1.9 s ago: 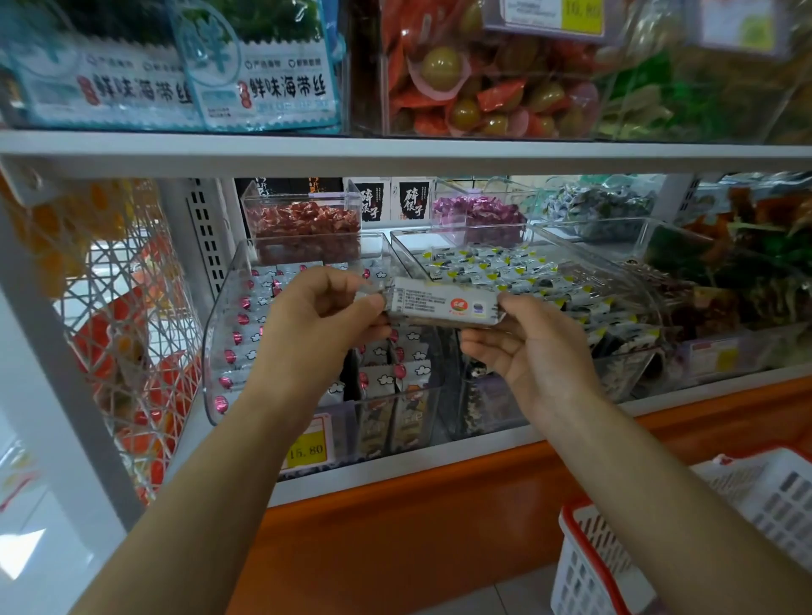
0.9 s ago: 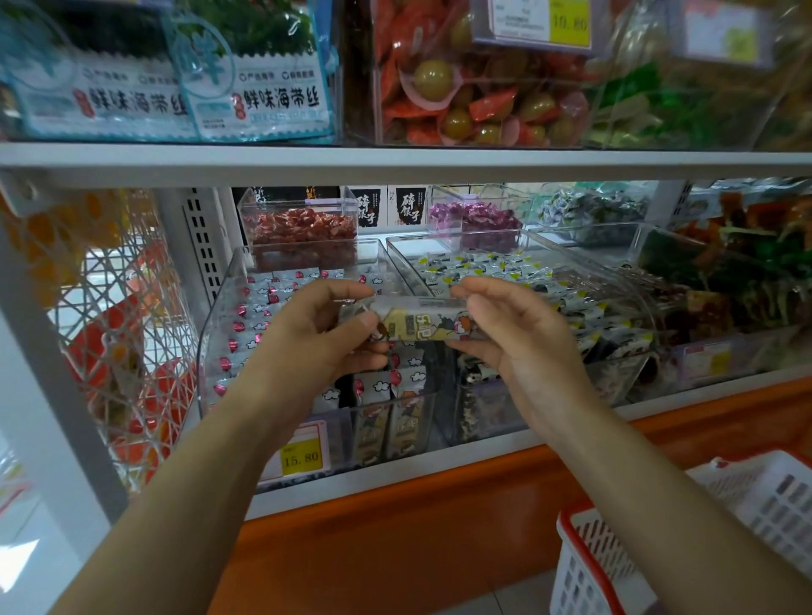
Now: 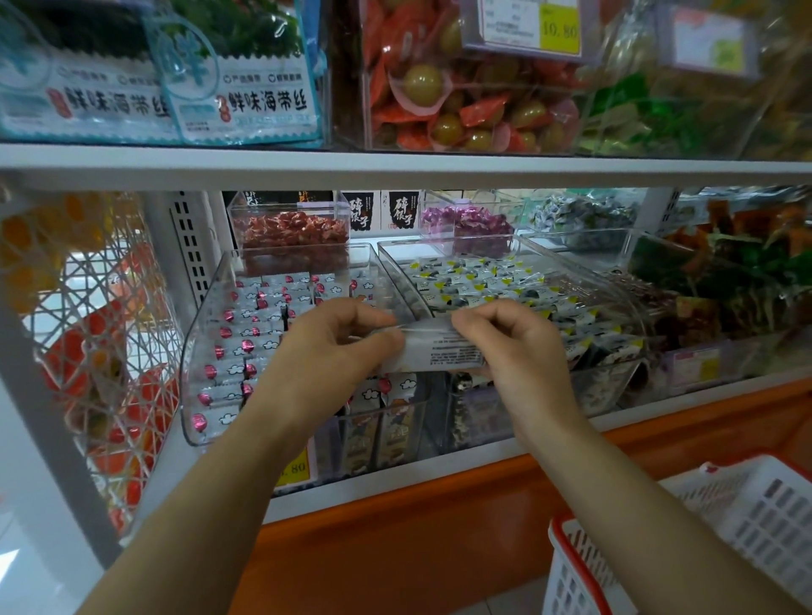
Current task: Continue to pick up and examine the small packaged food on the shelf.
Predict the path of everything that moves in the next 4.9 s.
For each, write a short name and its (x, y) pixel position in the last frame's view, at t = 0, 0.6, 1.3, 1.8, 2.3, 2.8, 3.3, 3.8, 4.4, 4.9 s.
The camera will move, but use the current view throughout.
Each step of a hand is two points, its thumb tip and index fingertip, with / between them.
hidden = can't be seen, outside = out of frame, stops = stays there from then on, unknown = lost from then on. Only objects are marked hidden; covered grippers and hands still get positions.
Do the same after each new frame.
small white and yellow cartoon snack packet: (429, 346) (416, 307) (364, 266) (360, 291) hidden hidden hidden hidden hidden hidden
small white and yellow cartoon snack packet: hidden hidden hidden hidden hidden (373, 264) (394, 328) (383, 309) (395, 319) (397, 316)
left hand: (398, 329)/(403, 324) (383, 295)/(405, 305) (387, 314)/(372, 309) (377, 318)/(369, 308) (364, 320)/(360, 310) (321, 304)/(326, 274) (339, 320)/(353, 331) (313, 291)/(326, 319) (320, 310)/(330, 312) (329, 275)/(338, 296)
right hand: (452, 311)/(452, 334) (438, 310)/(440, 286) (358, 254)/(375, 239) (370, 274)/(364, 280) (370, 272)/(362, 272) (416, 235)/(405, 242) (445, 309)/(442, 317) (446, 308)/(440, 315) (460, 302)/(474, 329) (461, 304)/(475, 329)

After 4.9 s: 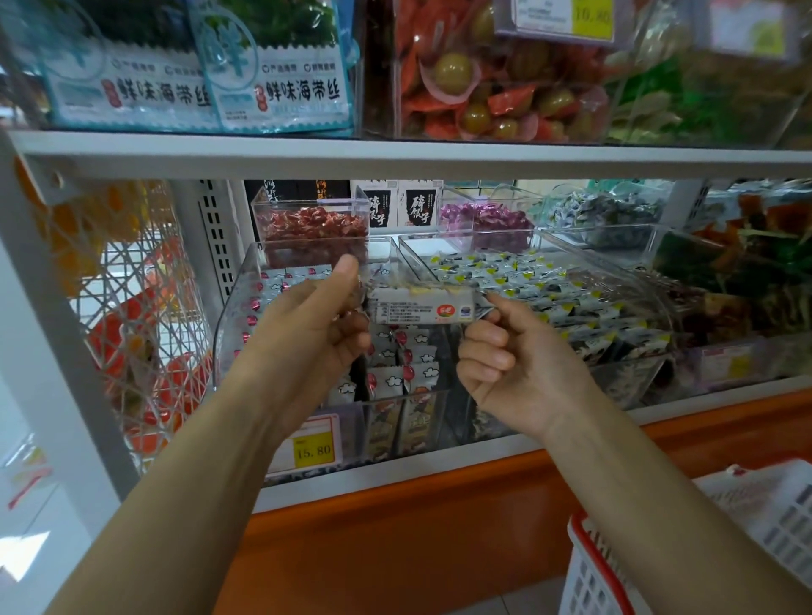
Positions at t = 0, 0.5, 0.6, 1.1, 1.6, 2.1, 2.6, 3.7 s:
small white and yellow cartoon snack packet: (422, 303) (413, 298) (414, 301) (419, 293) (417, 305) (420, 309) (429, 311) (453, 238)
left hand: (358, 261)/(365, 283) (355, 280)/(364, 279) (359, 282)/(371, 282) (355, 279)/(366, 282) (373, 305)/(391, 302) (364, 295)/(381, 268) (373, 311)/(392, 278) (378, 273)/(374, 278)
right hand: (485, 293)/(501, 317) (459, 293)/(452, 292) (455, 297)/(447, 297) (474, 290)/(458, 291) (477, 293)/(469, 255) (453, 308)/(459, 266) (480, 298)/(465, 287) (472, 217)/(475, 226)

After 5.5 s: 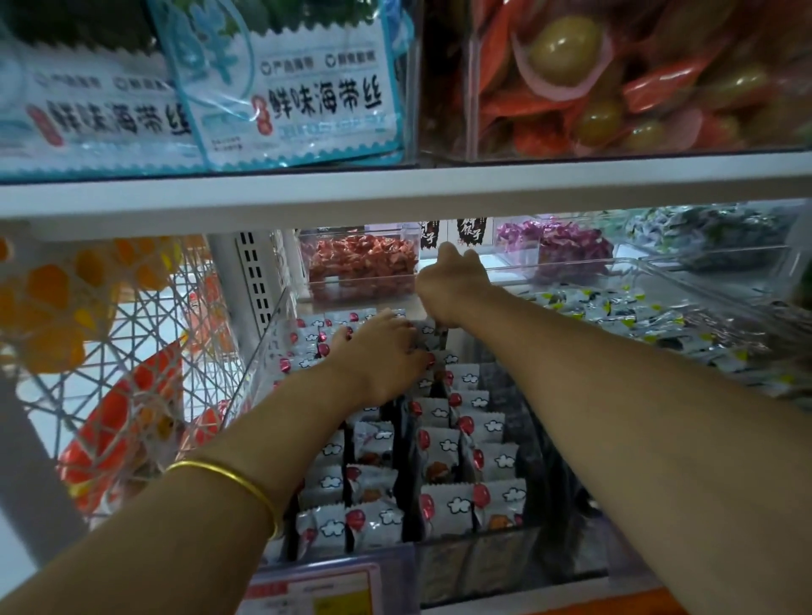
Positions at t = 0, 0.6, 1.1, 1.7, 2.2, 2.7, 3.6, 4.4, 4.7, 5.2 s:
small white and yellow cartoon snack packet: hidden (511, 372) (532, 414) (537, 407) (566, 416) (549, 407) (510, 414) (501, 419) (518, 418) (540, 430)
left hand: (424, 342)/(414, 365) (423, 352)/(413, 318) (442, 394)/(476, 388) (422, 376)/(448, 402) (523, 456)/(505, 416) (450, 404)/(468, 419) (404, 352)/(461, 390) (411, 377)/(429, 389) (434, 397)/(453, 347) (465, 443)/(487, 379)
right hand: (434, 295)/(429, 277) (588, 331)/(594, 341) (615, 398)/(618, 405) (640, 374)/(618, 412) (650, 387)/(643, 416) (648, 403)/(601, 401) (641, 411)/(590, 424) (605, 424)/(588, 413) (611, 400)/(599, 416) (618, 403)/(615, 407)

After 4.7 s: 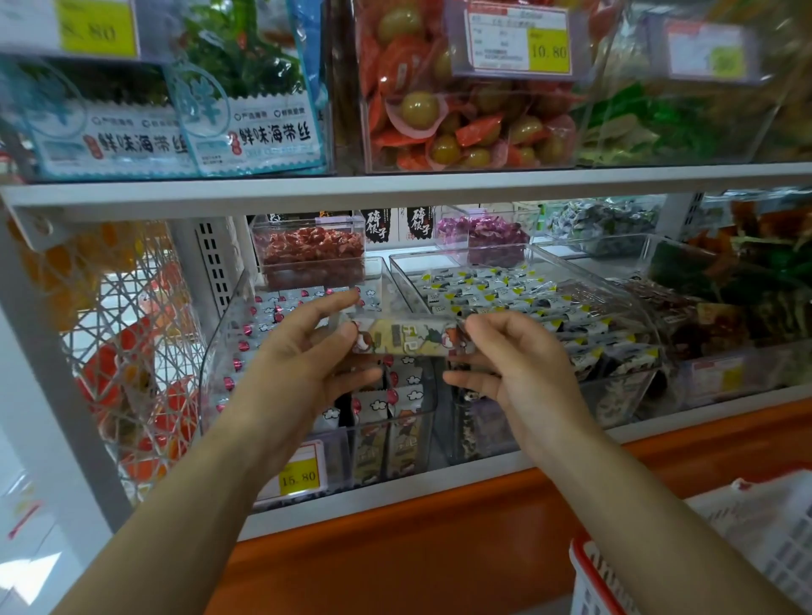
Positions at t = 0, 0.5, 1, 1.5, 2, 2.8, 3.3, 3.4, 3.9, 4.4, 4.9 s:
small white and yellow cartoon snack packet: (409, 336) (425, 345) (419, 342) (421, 319) (451, 263) (376, 256) (371, 296) hidden hidden hidden hidden
left hand: (354, 324)/(367, 292) (375, 353)/(389, 313) (361, 352)/(386, 326) (348, 311)/(370, 314) (378, 284)/(373, 296) (387, 303)/(379, 322) (362, 299)/(356, 313) (367, 307)/(358, 323) (361, 304)/(367, 309) (370, 287)/(372, 297) (351, 308)/(347, 318)
right hand: (466, 322)/(459, 332) (476, 328)/(471, 328) (478, 326)/(470, 326) (461, 307)/(466, 299) (475, 255)/(485, 253) (383, 244)/(384, 231) (385, 269)/(370, 267) (385, 265)/(369, 261) (371, 274)/(363, 274) (381, 266)/(376, 254) (362, 294)/(363, 290)

